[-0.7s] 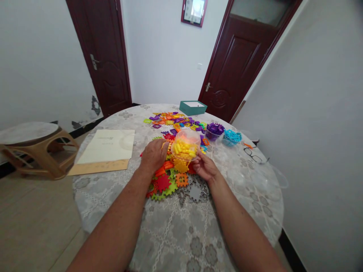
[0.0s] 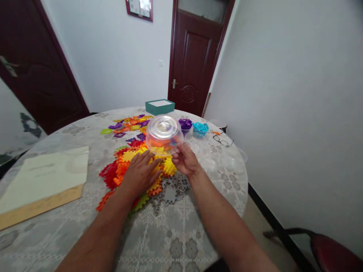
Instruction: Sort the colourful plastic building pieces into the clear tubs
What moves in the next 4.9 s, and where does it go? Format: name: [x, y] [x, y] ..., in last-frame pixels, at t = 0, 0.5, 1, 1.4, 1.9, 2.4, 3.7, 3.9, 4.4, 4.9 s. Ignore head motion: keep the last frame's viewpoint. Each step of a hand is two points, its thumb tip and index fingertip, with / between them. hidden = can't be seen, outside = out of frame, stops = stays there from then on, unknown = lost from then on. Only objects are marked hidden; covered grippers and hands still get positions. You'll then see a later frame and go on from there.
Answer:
clear plastic tub: [164, 135] [213, 119] [217, 130] [216, 129] hidden hidden hidden hidden hidden hidden
clear plastic tub: [200, 131] [200, 131] [200, 131] [200, 131] [199, 130] [199, 130] [136, 156] [142, 150] [153, 143] [167, 133]
bunch of yellow building pieces: [159, 162] [156, 173] stops
bunch of blue building pieces: [200, 128] [200, 128] [200, 128] [200, 128] [198, 128] [199, 129] [135, 159] [140, 152] [149, 151] [149, 154]
left hand: [160, 171]/[162, 162] [141, 160]/[145, 153] [147, 160]/[147, 155] [147, 160]/[147, 155] [145, 161]/[146, 155] [144, 161]/[145, 156] [110, 152]/[121, 150] [114, 153]/[124, 151] [131, 155]/[130, 150] [150, 164]/[144, 148]
right hand: [178, 144]/[179, 148] [220, 128]/[221, 130] [222, 137]/[223, 137] [220, 142]/[219, 141] [206, 131]/[204, 131] [204, 133]/[205, 132] [149, 156]/[155, 155] [155, 154]/[159, 154] [164, 149]/[164, 148] [171, 145]/[172, 142]

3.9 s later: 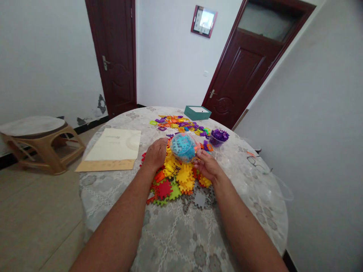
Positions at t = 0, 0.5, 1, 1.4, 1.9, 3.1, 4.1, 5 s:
clear plastic tub: [185, 147] [194, 143] [209, 138] [208, 136] [240, 124] hidden hidden hidden
clear plastic tub: [218, 138] [218, 138] [218, 138] [218, 138] [218, 138] [218, 138] [218, 137] [213, 129]
bunch of blue building pieces: [183, 147] [188, 149] [191, 152] [193, 153] [190, 150] stops
bunch of purple building pieces: [219, 136] [219, 136] [219, 136] [219, 136] [219, 136] [219, 136] [218, 135] [214, 126]
left hand: [165, 142]/[170, 143] [177, 147]/[175, 143] [190, 161]/[188, 145] [187, 158]/[186, 150] [189, 160]/[191, 150] [187, 160]/[186, 152] [187, 162]/[186, 155] [181, 148]/[180, 142]
right hand: [197, 153]/[198, 154] [203, 152]/[203, 151] [210, 150]/[211, 147] [212, 149]/[212, 149] [246, 136]/[243, 139] unknown

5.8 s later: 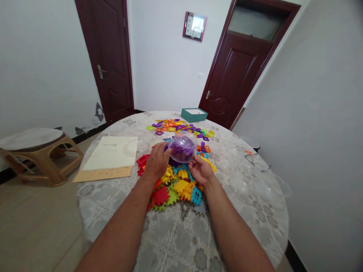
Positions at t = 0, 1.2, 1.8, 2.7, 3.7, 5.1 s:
clear plastic tub: [183, 147] [210, 144] [208, 137] [219, 141] [217, 138] [226, 138]
bunch of purple building pieces: [181, 153] [189, 156] stops
left hand: [169, 150]/[170, 144] [183, 160]/[181, 152] [181, 157]/[181, 148] [183, 162]/[182, 157] [181, 160]/[179, 156] [183, 160]/[179, 155]
right hand: [193, 156]/[195, 158] [210, 152]/[211, 155] [211, 149]/[209, 149] [222, 142]/[224, 143] [220, 140]/[222, 140] [229, 165]/[233, 163]

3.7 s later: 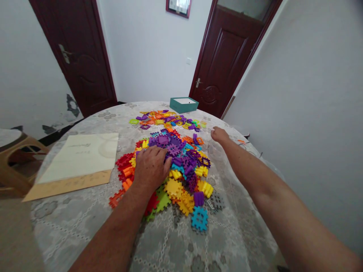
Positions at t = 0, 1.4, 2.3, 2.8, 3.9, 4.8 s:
clear plastic tub: [209, 129] [219, 129] stops
clear plastic tub: hidden [217, 154] [215, 147] [213, 144] [215, 149] [214, 144]
right hand: [213, 131]/[214, 130] [223, 157]/[227, 155] [220, 147]/[223, 147] [219, 148]/[221, 148] [222, 153]/[226, 151] [208, 154]/[206, 151]

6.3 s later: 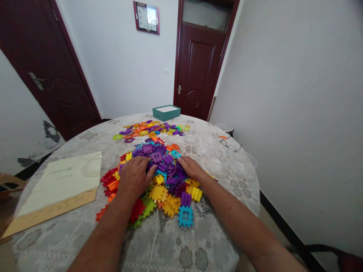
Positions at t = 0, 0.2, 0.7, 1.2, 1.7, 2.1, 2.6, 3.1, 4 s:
clear plastic tub: [91, 166] [91, 166] [91, 166] [91, 166] [91, 166] [91, 166] [90, 166] [165, 129] [183, 139]
bunch of purple building pieces: [161, 162] [162, 164] [165, 162] [166, 162] [165, 163] [166, 172] stops
left hand: [156, 166]/[151, 161] [159, 168]/[156, 160] [162, 171]/[161, 162] [161, 169]/[159, 162] [163, 170]/[160, 163] [133, 159]/[132, 154] [93, 168]/[91, 165] [154, 138]/[154, 140] [176, 141]/[176, 137]
right hand: [178, 158]/[176, 163] [178, 162]/[176, 159] [179, 159]/[175, 154] [182, 162]/[176, 157] [185, 163]/[182, 161] [189, 165]/[185, 160] [189, 167]/[182, 157] [186, 168]/[179, 158] [186, 168]/[179, 160]

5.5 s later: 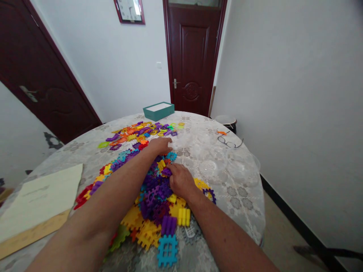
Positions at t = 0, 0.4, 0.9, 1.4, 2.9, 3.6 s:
bunch of purple building pieces: [154, 192] [154, 192] [154, 192] [154, 192] [137, 179] [141, 177]
left hand: [170, 148]/[170, 142] [169, 145]/[167, 144] [168, 145]/[168, 142] [168, 146]/[168, 138] [162, 223]/[151, 197] [151, 197]/[153, 181]
right hand: [173, 176]/[167, 167] [173, 177]/[166, 167] [173, 176]/[166, 167] [173, 177]/[166, 167] [158, 179]/[154, 174] [177, 165]/[167, 162]

